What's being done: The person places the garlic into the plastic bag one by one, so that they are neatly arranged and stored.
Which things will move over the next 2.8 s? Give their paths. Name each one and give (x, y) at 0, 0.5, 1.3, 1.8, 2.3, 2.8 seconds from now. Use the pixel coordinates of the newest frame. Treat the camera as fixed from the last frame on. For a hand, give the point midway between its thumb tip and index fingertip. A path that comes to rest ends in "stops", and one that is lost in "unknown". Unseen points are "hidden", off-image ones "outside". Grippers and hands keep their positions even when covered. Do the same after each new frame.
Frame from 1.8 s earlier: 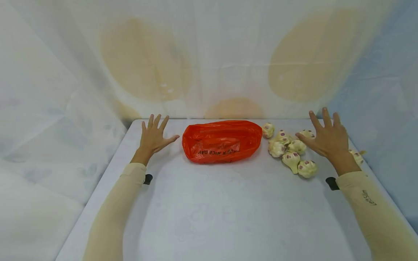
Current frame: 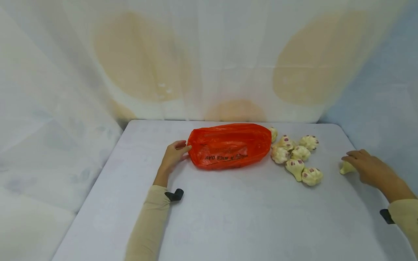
white garlic bulb: (349, 167) (345, 162) (346, 163) (343, 157) (319, 141) (284, 128)
right hand: (353, 166) (345, 164) (343, 162) (341, 157) (320, 140) (283, 128)

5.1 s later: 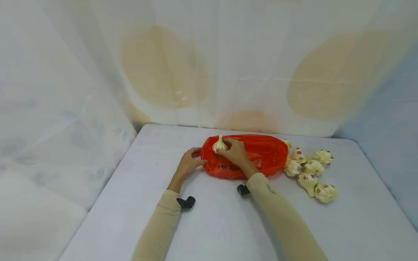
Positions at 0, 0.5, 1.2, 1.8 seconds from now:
right hand: (220, 144) (221, 144) (220, 144) (228, 134)

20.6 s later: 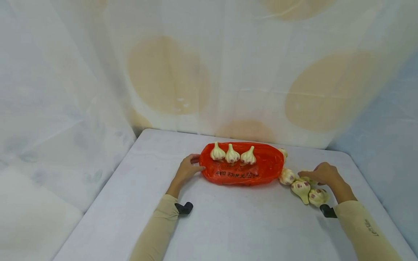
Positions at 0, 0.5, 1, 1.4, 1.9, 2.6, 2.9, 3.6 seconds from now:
white garlic bulb: (309, 178) (309, 176) (307, 162) (299, 152) (281, 145) (269, 149) (268, 153) (264, 156)
right hand: (309, 176) (309, 176) (305, 163) (295, 153) (279, 144) (269, 148) (266, 152) (263, 155)

